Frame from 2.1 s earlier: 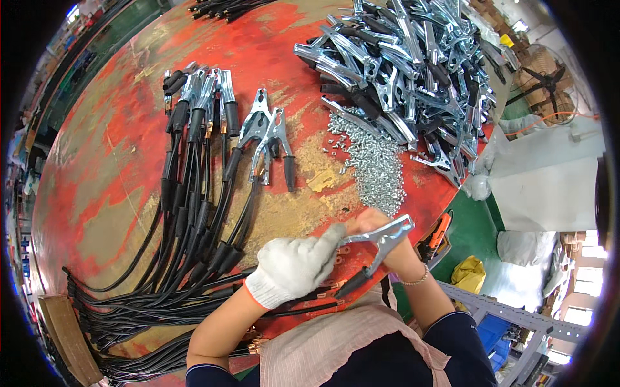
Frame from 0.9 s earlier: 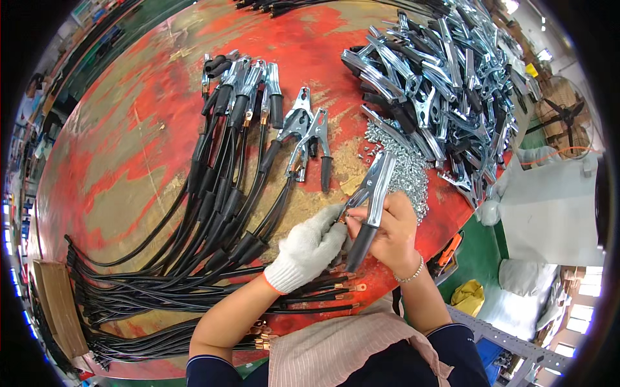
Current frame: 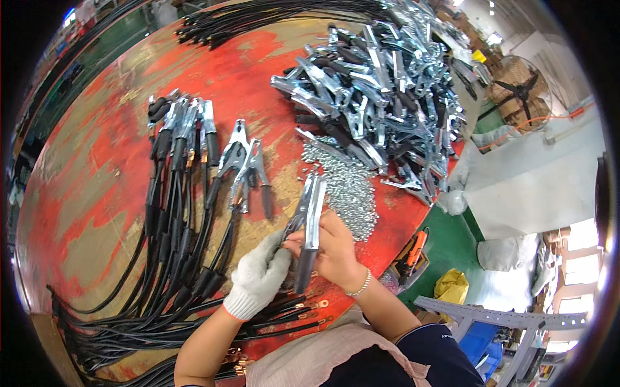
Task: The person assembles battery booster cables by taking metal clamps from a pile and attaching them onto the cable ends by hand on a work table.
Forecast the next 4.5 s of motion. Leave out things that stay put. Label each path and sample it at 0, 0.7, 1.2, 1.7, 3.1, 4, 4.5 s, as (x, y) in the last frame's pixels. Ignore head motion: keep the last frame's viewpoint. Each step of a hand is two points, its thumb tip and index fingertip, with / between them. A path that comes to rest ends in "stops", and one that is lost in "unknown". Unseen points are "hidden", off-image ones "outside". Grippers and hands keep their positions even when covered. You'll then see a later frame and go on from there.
metal clamp with black grip: (310, 223) (314, 223) (313, 226) (248, 176) (253, 173) (241, 158) (241, 158)
metal clamp with black grip: hidden hidden hidden hidden (437, 114) (453, 141) (381, 226)
black cable with copper lug: (199, 308) (200, 308) (199, 310) (194, 298) (202, 260) (211, 282) (211, 282)
black cable with copper lug: hidden hidden hidden hidden (254, 285) (254, 285) (205, 302)
left hand: (282, 252)/(285, 234) (285, 253)/(286, 234) (282, 254)/(283, 236) (240, 225)/(233, 199) (230, 249)/(219, 221) (218, 267)/(204, 242) (273, 286)/(270, 273)
right hand: (290, 248)/(292, 236) (301, 252)/(297, 243) (300, 256)/(294, 245) (321, 244)/(320, 235) (439, 125)/(443, 114) (470, 145)/(454, 125) (401, 255)/(377, 219)

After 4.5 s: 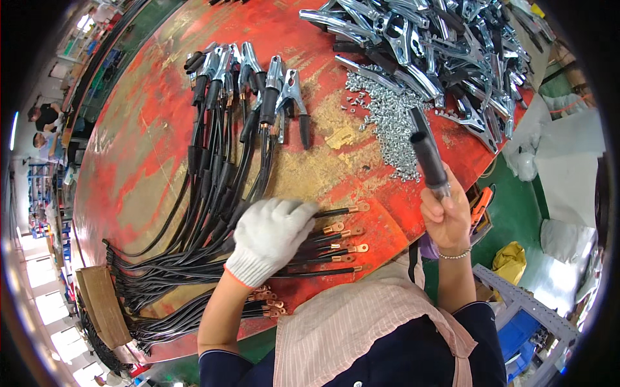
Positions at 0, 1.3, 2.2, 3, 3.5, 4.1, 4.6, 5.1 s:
metal clamp with black grip: (431, 164) (397, 190) (389, 177) (383, 171) (401, 187) (408, 203) (335, 150) (360, 154)
left hand: (309, 223)/(308, 209) (342, 202)/(334, 204) (338, 195)/(343, 179) (331, 192)/(335, 180) (340, 204)/(349, 192) (345, 212)/(357, 181) (319, 177)/(329, 162) (331, 186)/(338, 172)
right hand: (451, 202)/(429, 157) (404, 194)/(395, 168) (400, 171)/(378, 156) (355, 158)/(355, 147) (359, 180)/(361, 180) (388, 191)/(377, 186) (386, 165)/(389, 160) (346, 176)/(348, 168)

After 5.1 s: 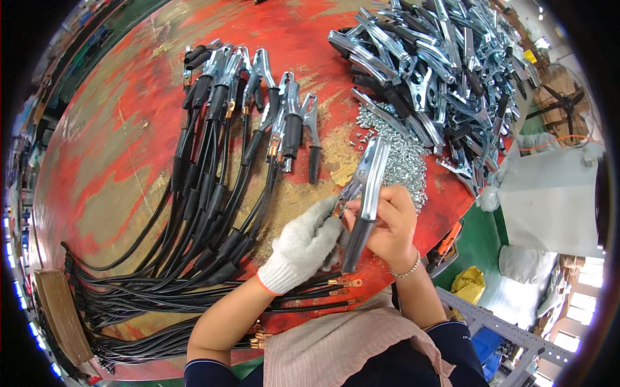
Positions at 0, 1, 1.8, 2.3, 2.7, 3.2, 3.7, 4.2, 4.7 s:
metal clamp with black grip: (366, 193) (363, 183) (362, 180) (364, 180) (365, 181) (363, 181) (363, 180) (376, 190) (372, 192)
left hand: (335, 223)/(338, 207) (337, 206)/(336, 185) (339, 205)/(339, 183) (340, 204)/(341, 182) (340, 203)/(341, 182) (342, 204)/(341, 183) (339, 205)/(340, 185) (343, 213)/(345, 193) (339, 222)/(342, 203)
right hand: (350, 213)/(357, 207) (346, 202)/(351, 198) (348, 195)/(351, 190) (350, 194)/(354, 191) (351, 193)/(354, 191) (350, 198)/(355, 193) (345, 199)/(353, 192) (349, 207)/(356, 198) (350, 225)/(353, 212)

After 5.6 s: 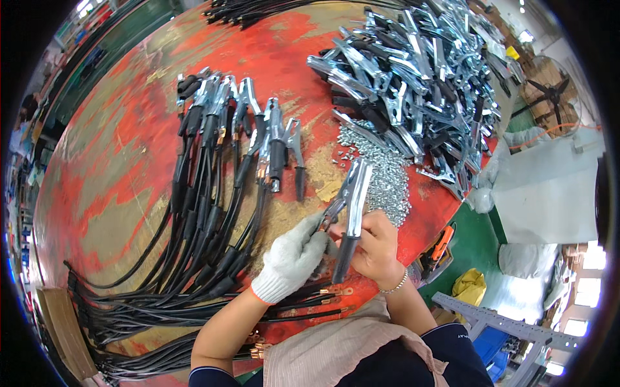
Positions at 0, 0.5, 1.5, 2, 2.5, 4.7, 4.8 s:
metal clamp with black grip: (351, 210) (326, 178) (297, 159) stops
metal clamp with black grip: hidden hidden (490, 185) (429, 227) (412, 256) (399, 234) (398, 238)
black cable with copper lug: (221, 287) (257, 264) (263, 246) (258, 256) stops
black cable with copper lug: hidden hidden hidden (294, 283) (298, 293) (236, 284) (234, 283)
left hand: (320, 238)/(323, 221) (296, 218)/(290, 184) (275, 241)/(268, 209) (295, 281)/(290, 268) (305, 288)/(301, 260) (329, 253)/(321, 250) (335, 257)/(324, 256)
right hand: (342, 243)/(347, 236) (398, 224)/(403, 216) (501, 192)/(492, 178) (444, 239)/(448, 208) (422, 266)/(427, 229) (418, 231)/(412, 215) (412, 236)/(406, 218)

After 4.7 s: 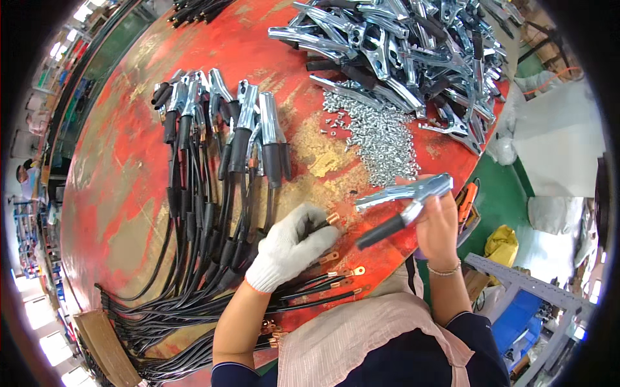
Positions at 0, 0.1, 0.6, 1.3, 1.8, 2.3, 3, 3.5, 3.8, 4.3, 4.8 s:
metal clamp with black grip: (409, 201) (406, 206) (398, 223) (394, 228) (378, 204) (381, 204) (388, 218) (392, 217) (322, 182) (349, 184) (350, 184)
black cable with copper lug: (237, 276) (235, 275) (234, 275) (233, 277) (235, 293) (239, 296) (232, 295) (233, 295) (231, 279) stops
left hand: (330, 231)/(324, 229) (337, 235)/(328, 235) (344, 236)/(331, 238) (344, 237)/(330, 234) (340, 229)/(343, 219) (340, 226)/(342, 213) (341, 235)/(345, 222) (337, 234)/(341, 207) (313, 211)/(320, 196) (321, 216)/(324, 198) (324, 216)/(326, 196)
right hand: (429, 195)/(421, 178) (421, 203)/(414, 182) (408, 232)/(403, 199) (409, 236)/(402, 202) (372, 150)/(371, 145) (346, 152)/(354, 149) (359, 214)/(353, 213) (381, 205)/(373, 195) (368, 168)/(372, 162) (351, 202)/(356, 194) (333, 206)/(333, 200)

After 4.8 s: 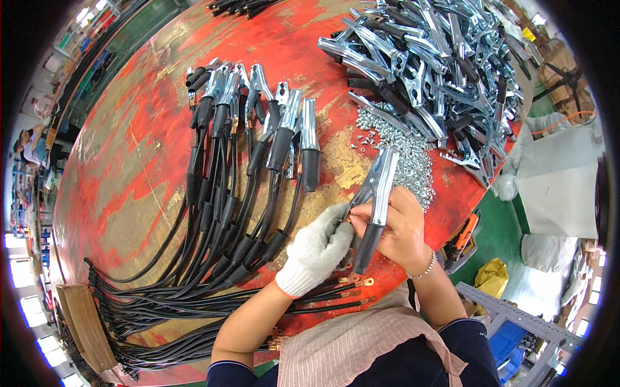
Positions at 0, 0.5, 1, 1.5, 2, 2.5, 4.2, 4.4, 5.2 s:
metal clamp with black grip: (376, 200) (366, 205) (364, 196) (370, 204) (378, 191) (352, 182) (334, 147) stops
metal clamp with black grip: hidden hidden hidden hidden hidden hidden hidden (516, 170) (452, 218)
black cable with copper lug: (242, 274) hidden hidden hidden (241, 275) (262, 260) (295, 240) stops
black cable with copper lug: hidden hidden hidden hidden hidden hidden hidden (269, 296) (243, 288)
left hand: (346, 227)/(349, 209) (337, 226)/(339, 210) (343, 222)/(344, 204) (343, 226)/(346, 208) (345, 217)/(345, 197) (328, 216)/(322, 192) (294, 263)/(296, 250) (237, 255)/(236, 238) (316, 277)/(310, 262)
right hand: (357, 219)/(360, 213) (351, 225)/(352, 212) (347, 218)/(352, 208) (354, 225)/(353, 212) (368, 224)/(363, 209) (381, 221)/(386, 218) unknown

